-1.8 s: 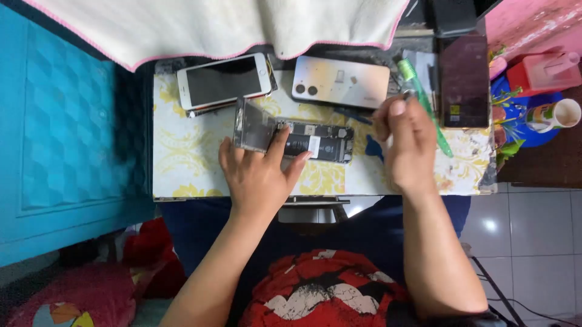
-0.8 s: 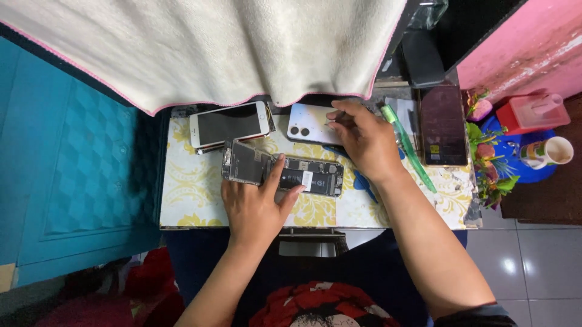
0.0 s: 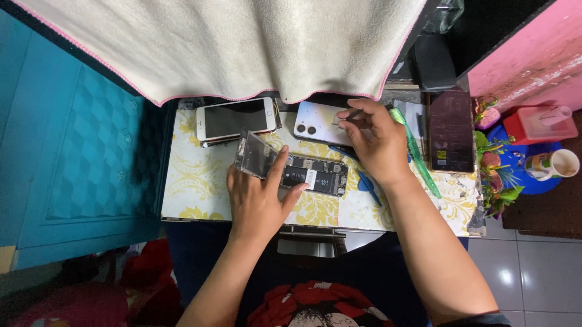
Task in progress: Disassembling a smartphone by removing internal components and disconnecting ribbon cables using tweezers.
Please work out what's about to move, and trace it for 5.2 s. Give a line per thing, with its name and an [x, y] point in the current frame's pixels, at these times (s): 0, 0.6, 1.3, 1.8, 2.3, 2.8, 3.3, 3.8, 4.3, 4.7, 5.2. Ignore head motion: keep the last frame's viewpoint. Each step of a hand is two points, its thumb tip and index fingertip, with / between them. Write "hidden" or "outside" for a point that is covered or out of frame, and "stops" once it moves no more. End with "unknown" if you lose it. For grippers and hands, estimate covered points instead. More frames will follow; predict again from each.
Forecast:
opened smartphone with attached display: [293, 170] [294, 170] [269, 163] stops
small black precision screwdriver: [351, 115] [350, 116] [309, 151] [307, 151] [305, 154] [307, 156] [307, 155] [307, 157] [304, 159] stops
left hand: [304, 186]/[285, 150] [283, 170]/[290, 147] [288, 169]/[281, 153] [284, 172]/[281, 161] [283, 171]/[282, 163] [281, 173]/[283, 169] [280, 173]/[282, 170] [278, 169]/[277, 167] [279, 172]/[278, 169] stops
right hand: [346, 122]/[353, 101] [339, 124]/[352, 101] [303, 154]/[318, 127] [301, 157]/[314, 131] [298, 160]/[309, 135] [301, 160]/[312, 137] [302, 158]/[313, 137] [299, 161]/[311, 140] [298, 163]/[306, 143] stops

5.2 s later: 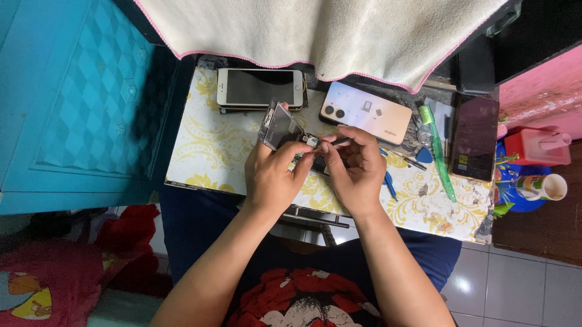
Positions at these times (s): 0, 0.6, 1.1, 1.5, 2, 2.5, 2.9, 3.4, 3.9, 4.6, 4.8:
small black precision screwdriver: [336, 142] [348, 128] [332, 127] [330, 129] [329, 131] [323, 132] [320, 123] [321, 114] [333, 114] [350, 115] [355, 115]
left hand: [312, 154]/[310, 149] [315, 158]/[309, 144] [314, 157]/[304, 146] [311, 157]/[303, 144] [311, 157]/[303, 145] stops
right hand: [327, 147]/[341, 128] [338, 130]/[352, 113] [328, 133]/[331, 112] [327, 134]/[330, 115] [326, 134]/[327, 116] [324, 134]/[318, 119] [314, 131]/[326, 133] [318, 132]/[331, 140] [324, 133]/[333, 140] [325, 134]/[334, 133] [350, 121]/[342, 114]

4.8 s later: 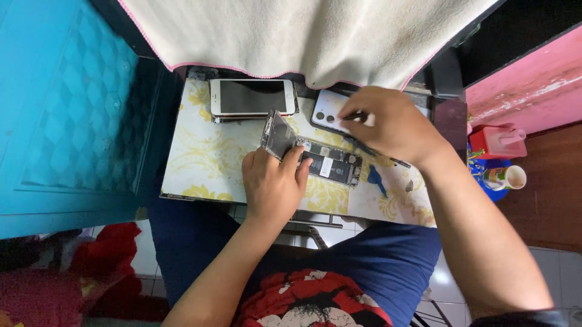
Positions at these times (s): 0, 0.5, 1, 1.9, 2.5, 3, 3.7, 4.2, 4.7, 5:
opened smartphone with attached display: [306, 153] [316, 153] [322, 148] [312, 150] [309, 148] [310, 147] [310, 147] [307, 144] stops
small black precision screwdriver: [350, 117] [391, 101] [372, 106] [347, 122] [330, 138] [330, 138] [339, 138] [334, 141] stops
left hand: [308, 160]/[298, 151] [307, 158]/[304, 150] [318, 152]/[316, 142] [315, 152]/[307, 135] [317, 155]/[307, 141] [315, 156]/[308, 145] [309, 151]/[308, 144] [306, 156]/[306, 154] stops
right hand: [345, 123]/[338, 116] [380, 112]/[415, 82] [364, 113]/[377, 96] [344, 131]/[355, 114] [328, 148]/[336, 129] [328, 146]/[337, 129] [337, 146]/[351, 120] [329, 150]/[347, 129] stops

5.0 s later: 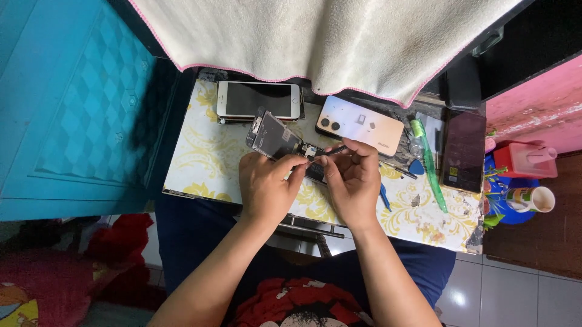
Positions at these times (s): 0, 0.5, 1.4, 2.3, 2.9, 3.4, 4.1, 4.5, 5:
small black precision screwdriver: [332, 153] [351, 147] [345, 183] [341, 151] [326, 151] stops
right hand: [326, 160]/[344, 142] [342, 154]/[366, 137] [342, 194]/[350, 174] [339, 162]/[353, 140] [327, 159]/[342, 136] stops

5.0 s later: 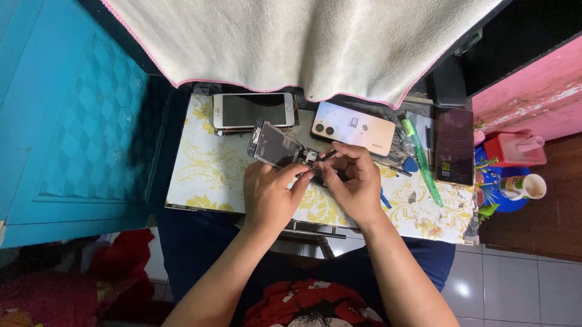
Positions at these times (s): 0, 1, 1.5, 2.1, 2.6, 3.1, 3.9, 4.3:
small black precision screwdriver: [324, 158] [326, 137] [323, 137] [323, 137] [321, 138] [320, 140] [312, 140] hidden
left hand: [309, 176]/[306, 171] [297, 165]/[308, 153] [298, 174]/[308, 161] stops
right hand: [323, 168]/[334, 146] [323, 146]/[332, 125] [323, 147]/[329, 125] [322, 148]/[328, 126] [321, 148]/[327, 128] [320, 148]/[326, 130] [316, 140]/[320, 139] [317, 139]/[330, 145]

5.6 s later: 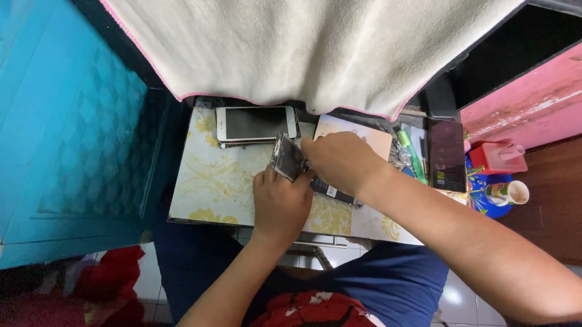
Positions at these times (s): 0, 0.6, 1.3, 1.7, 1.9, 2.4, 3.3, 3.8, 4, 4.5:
small black precision screwdriver: hidden hidden [337, 147] [347, 156] [350, 156] [366, 150] [355, 162] [366, 156] [358, 162] [343, 161]
right hand: [318, 156]/[320, 153] [324, 151]/[332, 154] [321, 154]/[338, 141] [330, 150]/[344, 154] [336, 146]/[348, 154] [358, 139]/[360, 149] [347, 165]/[353, 158] [370, 157]/[369, 159] [356, 161]/[363, 174] [351, 168]/[346, 166]

